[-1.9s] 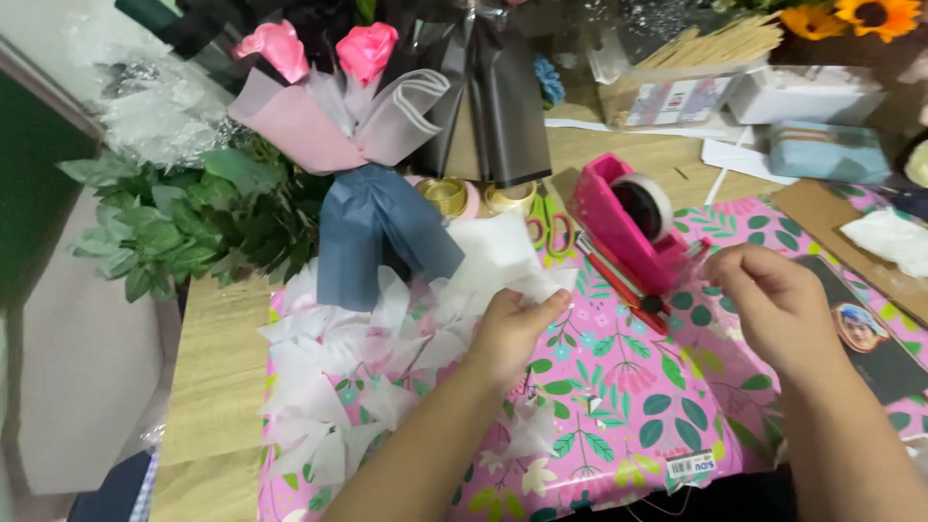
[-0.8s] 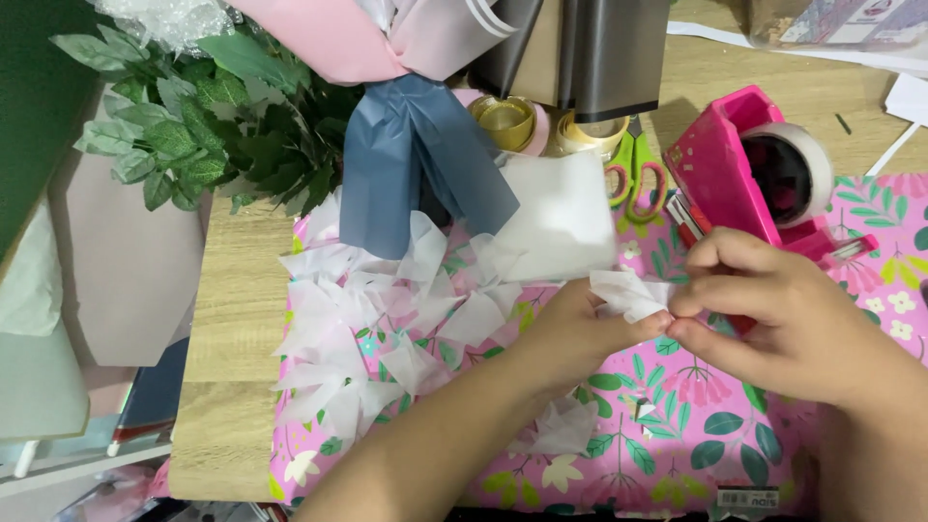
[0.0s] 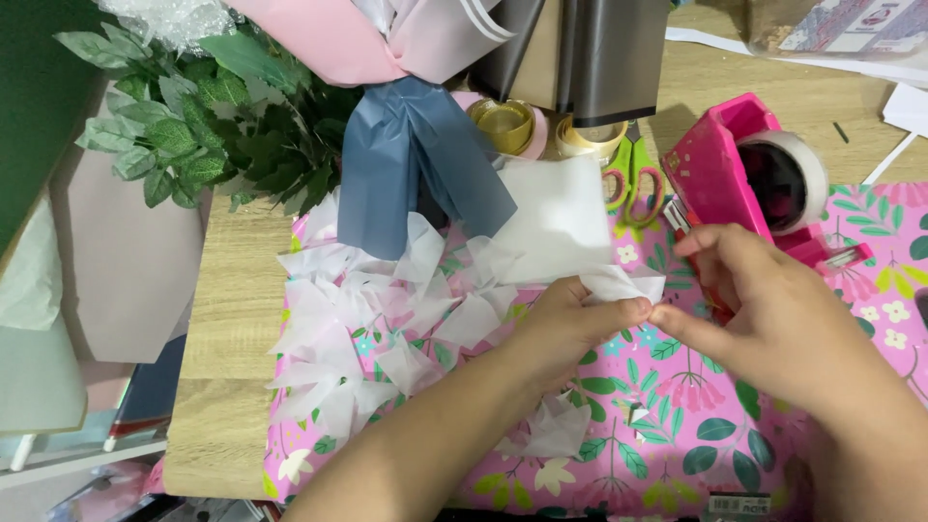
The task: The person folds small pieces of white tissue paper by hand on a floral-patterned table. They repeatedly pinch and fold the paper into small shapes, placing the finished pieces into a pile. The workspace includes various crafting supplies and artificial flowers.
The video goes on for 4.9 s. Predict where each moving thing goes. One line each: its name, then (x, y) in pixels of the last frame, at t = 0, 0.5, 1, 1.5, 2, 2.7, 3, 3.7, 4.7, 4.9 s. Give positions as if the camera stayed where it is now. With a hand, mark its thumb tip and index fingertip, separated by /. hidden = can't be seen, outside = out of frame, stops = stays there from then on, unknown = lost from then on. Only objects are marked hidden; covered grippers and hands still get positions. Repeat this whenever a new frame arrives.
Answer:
folded white tissue piece: (624, 284) (603, 271) (596, 274) (598, 274) (600, 275) (600, 275) (595, 272) (598, 276) (641, 258) (677, 232)
left hand: (647, 307)/(647, 300) (629, 285)/(620, 297) (632, 288)/(632, 286) (633, 291)/(631, 278) (633, 289)/(632, 279) (636, 290)/(631, 274) (629, 283)/(629, 280) (650, 283)/(635, 283) (627, 287)/(622, 277) (615, 291)/(634, 279)
right hand: (655, 317)/(684, 258) (640, 308)/(651, 293) (636, 296)/(657, 299) (636, 302)/(654, 298) (648, 301)/(657, 300) (641, 289)/(650, 302) (629, 291)/(640, 289) (642, 291)/(651, 307) (638, 286)/(665, 310) (646, 282)/(635, 289)

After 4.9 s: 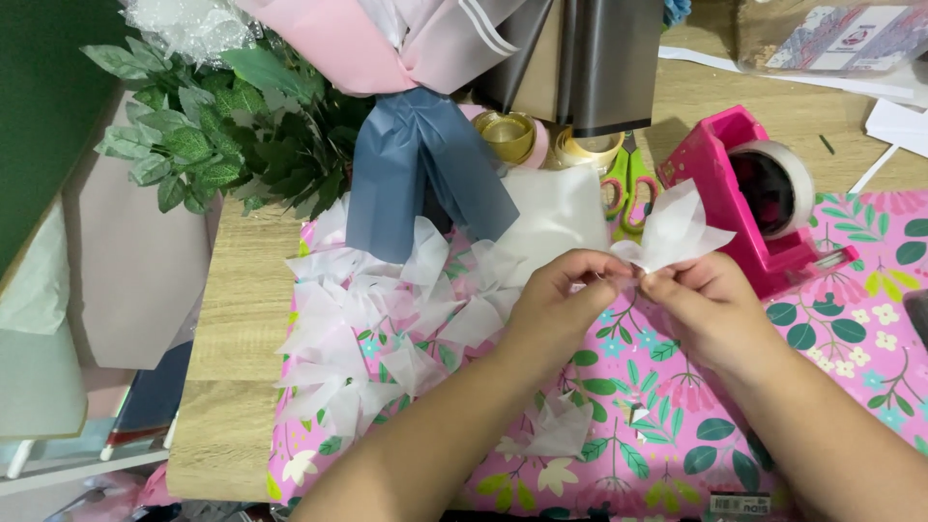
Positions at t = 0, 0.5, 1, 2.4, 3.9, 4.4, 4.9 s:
folded white tissue piece: (673, 232) (674, 236) (668, 244) (674, 237) (671, 260) stops
right hand: (645, 280)/(634, 288) (643, 279)/(642, 279) (634, 285)/(653, 291) (638, 279)/(643, 303) (634, 298)/(648, 288) (637, 302)/(642, 283) (634, 302)/(639, 264)

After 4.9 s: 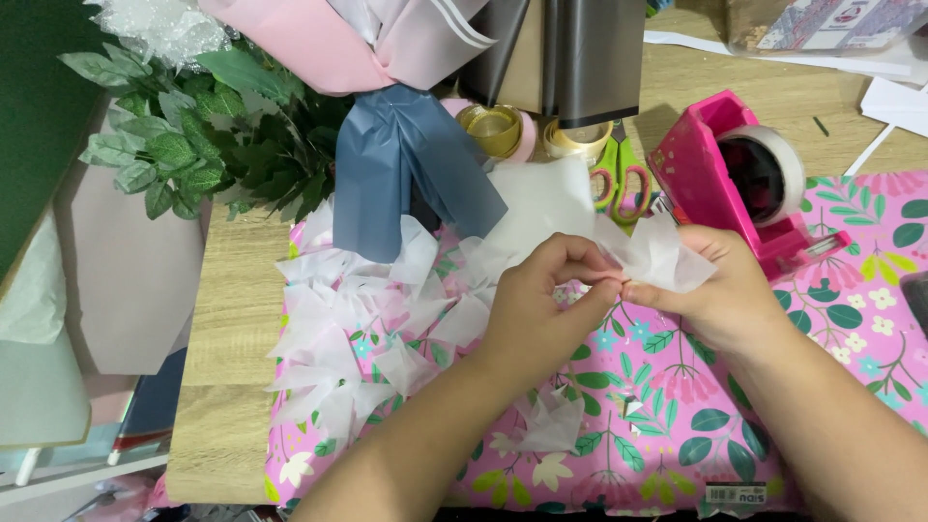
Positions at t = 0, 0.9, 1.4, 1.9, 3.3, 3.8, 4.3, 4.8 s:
folded white tissue piece: (657, 255) (661, 253) (637, 263) (609, 236) (616, 280) (588, 269) (607, 266) (619, 283)
left hand: (613, 284)/(603, 273) (632, 304)/(620, 258) (619, 299)/(588, 275) (609, 276)/(582, 258) (615, 289)/(601, 256) (618, 286)/(603, 242) (611, 296)/(609, 229) (570, 308)/(609, 240)
right hand: (624, 295)/(628, 257) (631, 294)/(633, 260) (623, 294)/(666, 292) (599, 298)/(621, 296) (627, 270)/(644, 262) (610, 285)/(631, 263) (656, 265)/(639, 251) (662, 293)/(666, 264)

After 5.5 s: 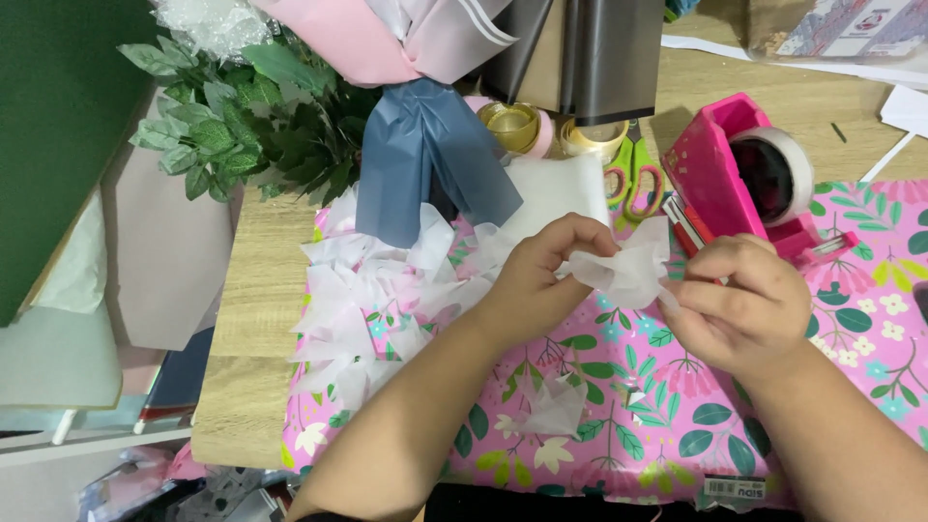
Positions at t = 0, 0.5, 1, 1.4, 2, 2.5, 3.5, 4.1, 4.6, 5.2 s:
folded white tissue piece: (626, 268) (604, 272) (624, 283) (637, 287) (629, 271) (649, 278) (629, 269) (643, 294) (508, 263) hidden
folded white tissue piece: (552, 405) (552, 405) (552, 405) (552, 405) (552, 405) (552, 405) (552, 405) (552, 405) (552, 405) (510, 354)
white tissue paper square: hidden hidden hidden hidden hidden hidden hidden hidden (566, 248) (563, 294)
left hand: (604, 269)/(612, 252) (608, 272)/(612, 262) (615, 294)/(626, 271) (620, 290)/(629, 286) (620, 275)/(622, 263) (625, 269)/(631, 261) (627, 279)/(626, 263) (614, 282)/(621, 289) (494, 285)/(516, 286) (503, 389)/(503, 363)
right hand: (660, 286)/(679, 292) (650, 278)/(667, 268) (625, 285)/(644, 269) (624, 290)/(638, 286) (636, 260)/(651, 263) (635, 267)/(645, 271) (630, 270)/(645, 264) (615, 266)/(620, 238) (620, 253)/(613, 250) (580, 334)/(581, 287)

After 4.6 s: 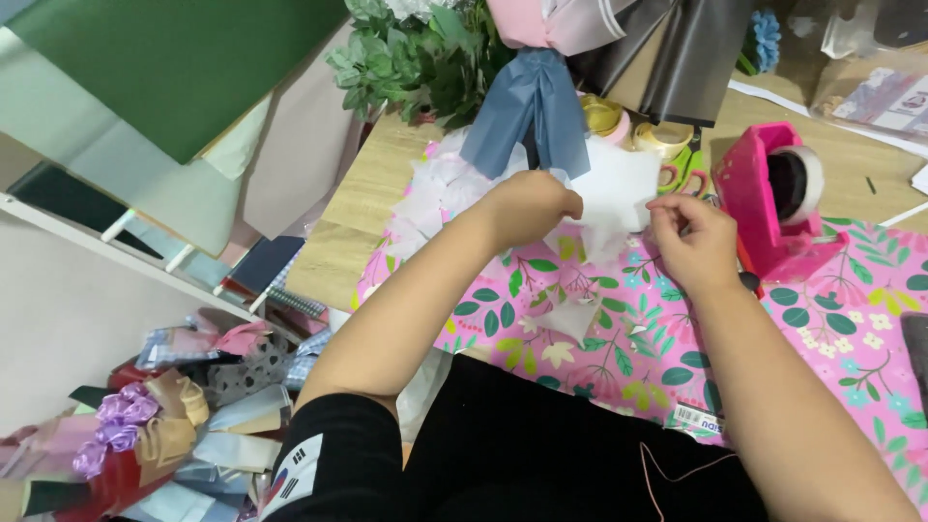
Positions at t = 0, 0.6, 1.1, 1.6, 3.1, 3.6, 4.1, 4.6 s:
folded white tissue piece: (568, 316) (548, 266) hidden hidden hidden hidden hidden hidden
pile of folded white tissue pieces: (442, 200) (442, 200) (476, 211) (508, 208) (439, 195) (432, 208) stops
white tissue paper square: (616, 196) (605, 219) (598, 202) (597, 172) (610, 191) (625, 198) (654, 215) (682, 221)
left hand: (553, 210)/(569, 217) (537, 282)/(543, 260) (406, 242)/(388, 203) (490, 289)/(473, 187) (500, 220)/(496, 218) (537, 226)/(527, 206) (655, 180)/(635, 146) (653, 181)/(649, 182)
right hand: (657, 212)/(652, 206) (609, 256)/(620, 226) (624, 251)/(618, 224) (578, 253)/(548, 234) (645, 231)/(646, 224) (665, 232)/(663, 223) (686, 218)/(687, 222) (729, 185)/(725, 184)

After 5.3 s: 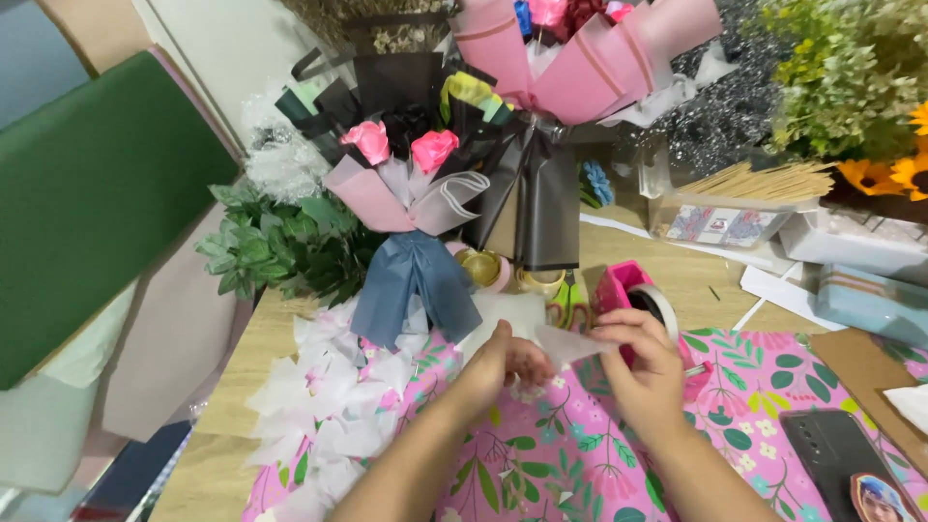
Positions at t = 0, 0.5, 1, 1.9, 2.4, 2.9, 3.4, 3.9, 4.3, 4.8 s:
white tissue paper square: (566, 349) (539, 329) (552, 341) (546, 344) (561, 359) (563, 361) (552, 348) (560, 360) (561, 354) (550, 338)
left hand: (501, 320)/(549, 376) (526, 328)/(521, 323) (527, 332)/(516, 333) (512, 340)/(509, 332) (524, 345)/(526, 323) (525, 351)/(520, 324) (535, 345)/(524, 322) (536, 348)/(535, 336) (543, 352)/(534, 328) (545, 350)/(537, 336)
right hand: (599, 339)/(593, 335) (571, 368)/(567, 364) (616, 334)/(612, 285) (584, 341)/(586, 330) (587, 336)/(588, 336) (602, 351)/(582, 341) (590, 337)/(589, 318) (603, 330)/(589, 318) (572, 351)/(574, 327) (572, 348)/(572, 331)

